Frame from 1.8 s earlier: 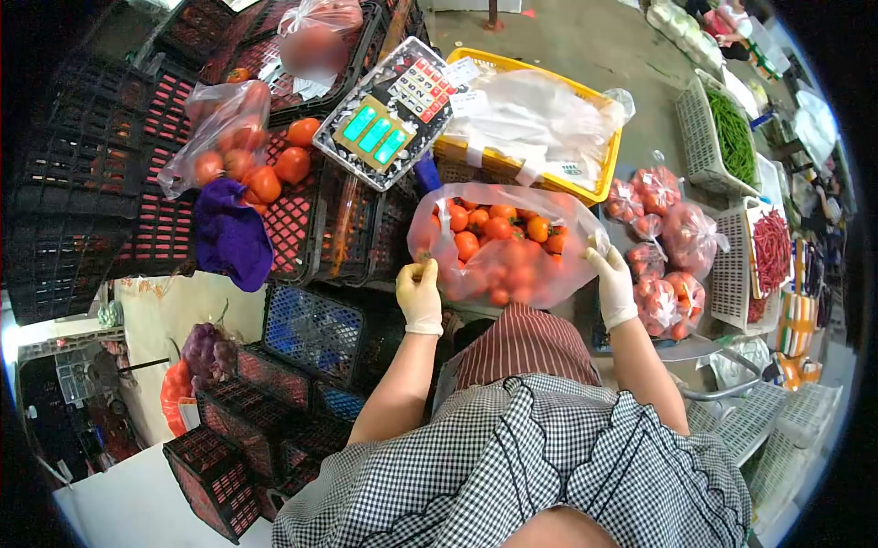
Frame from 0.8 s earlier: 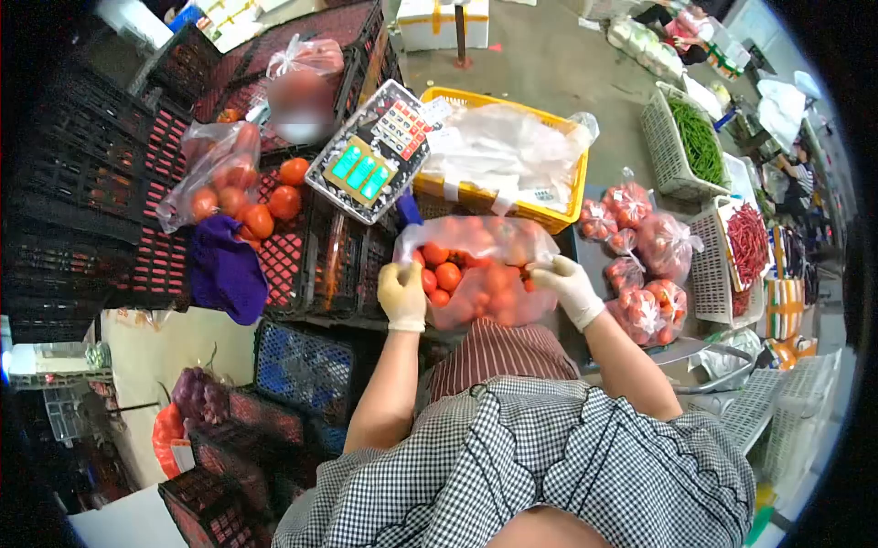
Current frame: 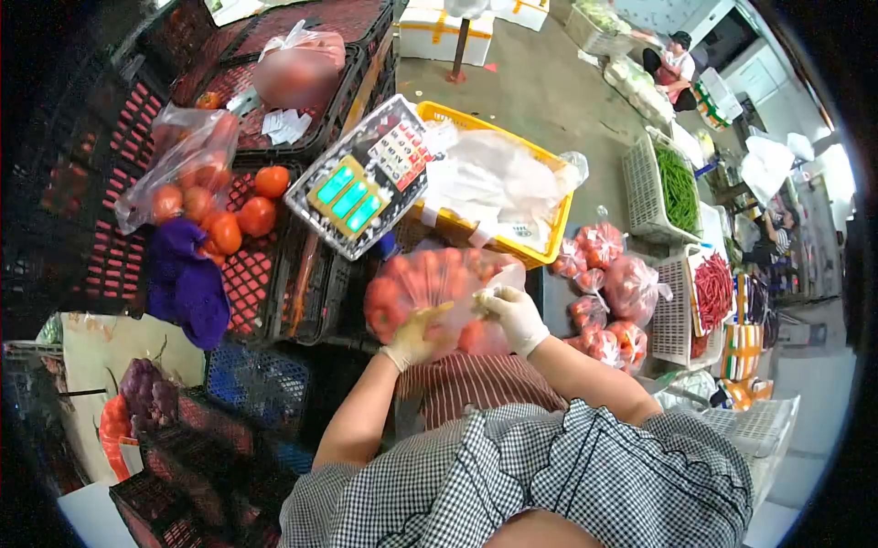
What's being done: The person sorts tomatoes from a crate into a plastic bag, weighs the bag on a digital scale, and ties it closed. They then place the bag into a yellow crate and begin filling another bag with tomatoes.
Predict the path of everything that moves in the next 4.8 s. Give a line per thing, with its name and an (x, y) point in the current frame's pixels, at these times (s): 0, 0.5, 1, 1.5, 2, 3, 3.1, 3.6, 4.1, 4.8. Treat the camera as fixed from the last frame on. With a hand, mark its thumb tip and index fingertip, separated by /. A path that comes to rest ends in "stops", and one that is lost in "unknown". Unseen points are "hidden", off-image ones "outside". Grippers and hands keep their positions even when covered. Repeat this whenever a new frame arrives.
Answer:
large clear bag of tomatoes: (443, 297) (445, 282) (444, 300) (449, 298) (441, 303) (442, 297) (441, 296) (452, 282) (449, 282) (444, 298)
left hand: (443, 323)/(447, 316) (447, 293)/(450, 289) (420, 295)/(429, 292) (427, 290)/(440, 294) (423, 309)/(417, 294) (403, 329)/(410, 333) (404, 314)/(414, 315) (437, 294)/(441, 316) (395, 308)/(399, 323) (420, 327)/(428, 332)
right hand: (483, 294)/(479, 297) (441, 336)/(437, 329) (444, 283)/(443, 275) (437, 296)/(434, 285) (447, 318)/(451, 314) (481, 305)/(485, 302) (478, 316)/(484, 312) (493, 273)/(505, 298) (476, 247)/(487, 257) (484, 280)/(489, 266)

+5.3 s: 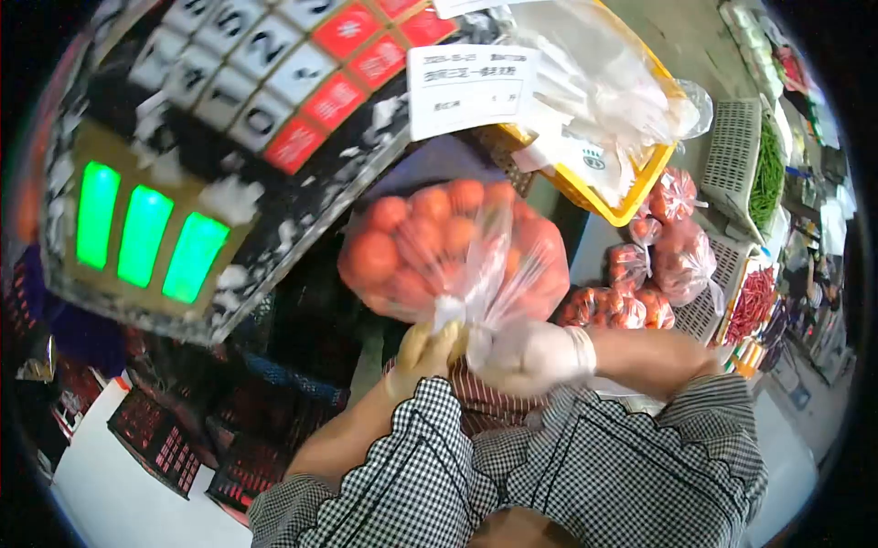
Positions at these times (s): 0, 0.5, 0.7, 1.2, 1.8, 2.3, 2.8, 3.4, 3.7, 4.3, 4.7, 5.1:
large clear bag of tomatoes: (454, 253) (483, 237) (499, 243) (466, 265) (464, 270) (457, 274) (459, 275) (454, 271) (458, 272) (459, 312) (470, 302) (482, 282)
white printed label: (473, 4) (473, 4) (473, 4) (473, 4) (473, 4) (473, 4) (473, 4) (473, 4) (473, 4) outside (541, 232) (521, 257)
left hand: (449, 318)/(465, 334) (439, 281)/(433, 290) (487, 302)/(485, 277) (472, 263)/(475, 270) (455, 250)/(465, 268) (453, 281)/(449, 260) (472, 298)/(468, 277) (457, 306)/(446, 297) (478, 293)/(483, 270) (460, 355)/(469, 338) (456, 345)/(467, 332) (436, 336)/(436, 312)
right hand: (491, 370)/(498, 367) (512, 283)/(520, 290) (478, 344)/(480, 342) (484, 297)/(487, 277) (458, 277)/(461, 264) (452, 279)/(455, 265) (463, 295)/(465, 287) (500, 241)/(515, 244) (481, 318)/(480, 315) outside (557, 234)/(556, 227) (531, 270)/(555, 262)

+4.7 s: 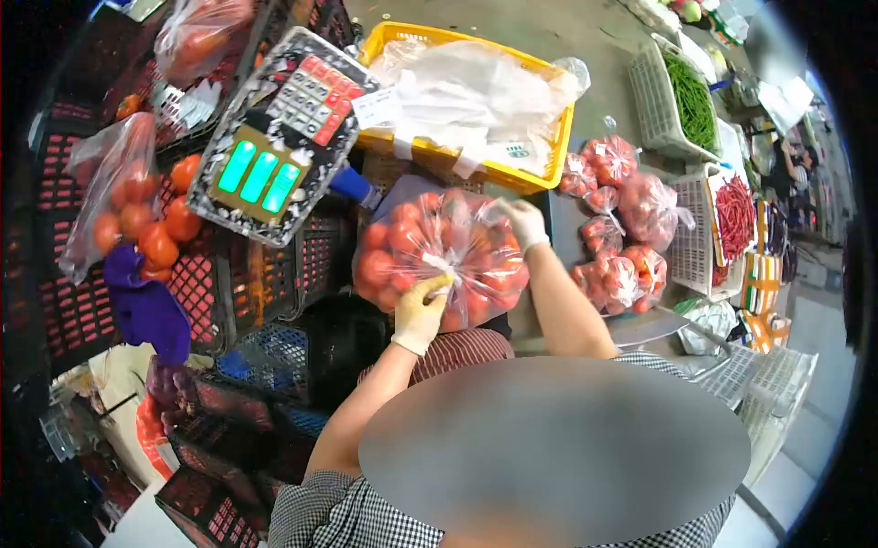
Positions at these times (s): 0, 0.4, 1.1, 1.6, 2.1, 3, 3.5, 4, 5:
large clear bag of tomatoes: (442, 258) (451, 255) (467, 253) (495, 267) (555, 294) (659, 173) (631, 157) (619, 163) (593, 162)
white printed label: (491, 214) (490, 238) (495, 237) (540, 251) (599, 281) (685, 178) (655, 144) hidden hidden
left hand: (444, 294)/(448, 282) (431, 300)/(426, 284) (440, 287)/(437, 283) (404, 351)/(396, 344) (449, 317)/(443, 324) (609, 189)/(606, 214) (528, 250)/(519, 266) (522, 298)/(512, 305) (466, 410)/(469, 410)
right hand: (495, 202)/(497, 202) (491, 239)/(508, 228) (438, 289)/(430, 284) (490, 313)/(479, 306) (619, 348)/(614, 349) (694, 198)/(697, 201) (648, 173)/(641, 169) (634, 191)/(624, 177) (573, 205)/(571, 205)

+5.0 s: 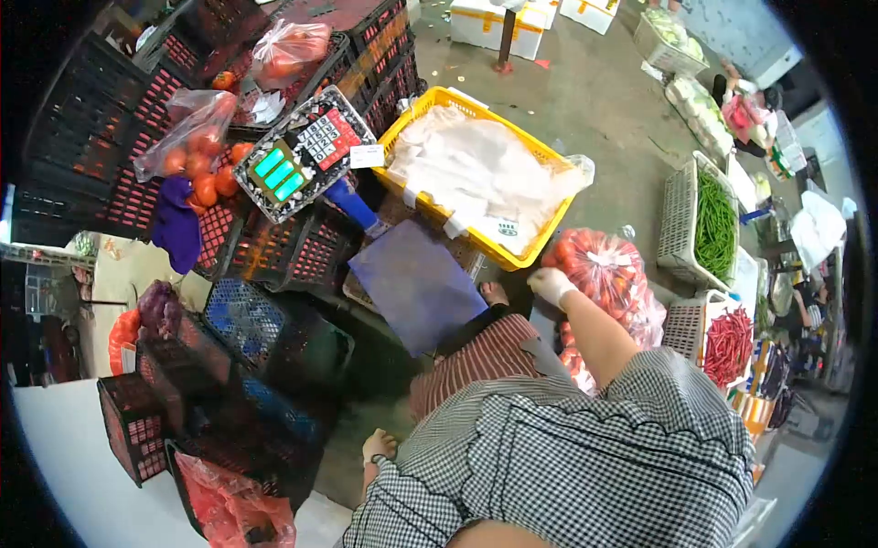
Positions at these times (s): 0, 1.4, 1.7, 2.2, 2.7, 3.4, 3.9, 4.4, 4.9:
small clear plastic bag: hidden (467, 215) (480, 208) (477, 166) (412, 242) (375, 437) (380, 545) outside outside
left hand: (382, 430)/(385, 432) (467, 396)/(466, 401) (456, 384)/(456, 387) (437, 322)/(433, 323) (448, 263)/(440, 262) (381, 480)/(386, 468) outside outside outside
right hand: (530, 282)/(531, 283) (494, 233)/(493, 228) (499, 213)/(505, 216) (514, 137)/(513, 139) (464, 220)/(457, 221) (375, 458)/(372, 449) (361, 547)/(359, 542) outside (242, 497)/(241, 485)

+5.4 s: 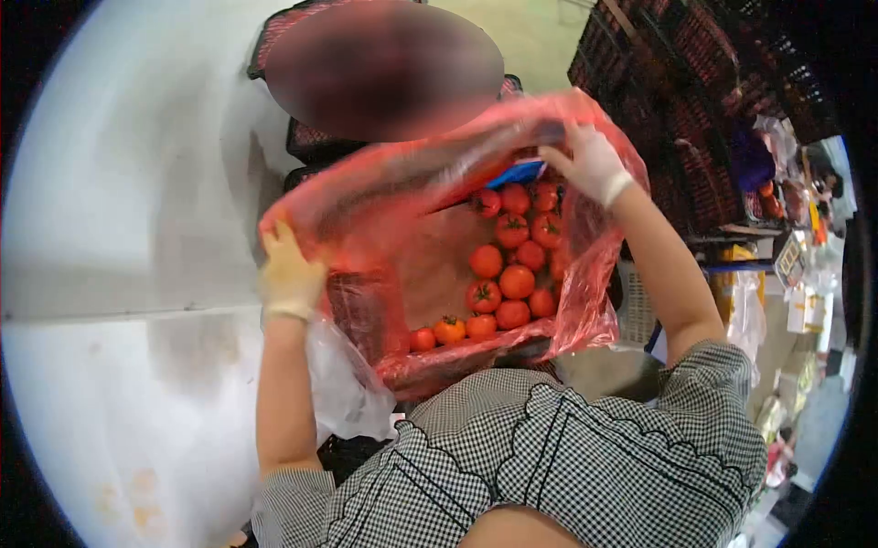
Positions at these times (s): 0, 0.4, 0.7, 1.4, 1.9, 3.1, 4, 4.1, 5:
small clear plastic bag: (347, 384) (349, 381) (390, 426) (404, 456) (338, 344) (425, 311) (436, 288) (438, 287) (430, 295)
red plastic crate liner: (460, 247) (454, 263) (467, 270) stops
red tomato: (487, 203) (487, 203) (487, 203) (487, 203) (487, 203) (487, 203) (509, 200) (504, 201) (449, 304)
left hand: (333, 251)/(282, 216) (310, 203)/(334, 207) (309, 324)/(331, 318) (291, 455)/(298, 438) (338, 487)/(289, 463) (361, 347)/(374, 330) (381, 289)/(389, 273) (378, 284)/(386, 270) (375, 289)/(379, 267)
right hand: (546, 156)/(561, 123) (566, 140)/(558, 158) (621, 172)/(616, 176) (424, 467)/(410, 467) (398, 327)/(379, 313) (491, 222)/(509, 203) (499, 217)/(511, 192) (492, 225)/(496, 199) (527, 189)/(517, 186)

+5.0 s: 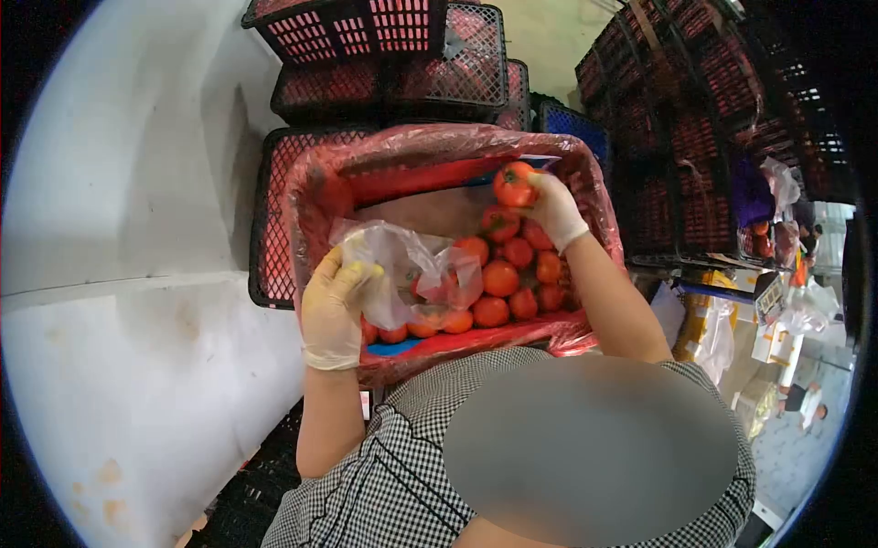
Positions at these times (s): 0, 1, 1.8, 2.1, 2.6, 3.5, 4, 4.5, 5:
small clear plastic bag: (412, 274) (409, 276) (398, 289) (406, 291) (393, 295) (394, 303) (404, 299) (401, 302) (386, 296)
red tomato: (501, 223) (469, 262) hidden hidden hidden hidden hidden hidden hidden
orange-red tomato: (539, 234) hidden hidden hidden (478, 240) (382, 317) hidden hidden hidden
orange-red tomato: hidden (537, 234) (537, 234) (537, 234) (519, 234) (486, 234) (376, 304) hidden hidden
red tomato with green stem: (517, 252) (517, 252) (517, 252) (517, 252) (517, 252) (517, 252) (496, 255) (514, 237) (436, 291)
left hand: (356, 262)/(362, 238) (350, 251)/(366, 216) (326, 260)/(351, 231) (314, 258)/(352, 231) (294, 262)/(340, 233) (277, 279)/(334, 237) (270, 282)/(341, 239) (279, 283)/(342, 241) (291, 277)/(350, 241)
right hand: (527, 175)/(517, 170) (465, 248)/(457, 253) (461, 249)/(454, 238) (452, 239)/(450, 224) (499, 216)/(464, 230) (491, 235)/(487, 222) (490, 253)/(484, 235) (526, 260)/(509, 231) (462, 308)/(431, 265)

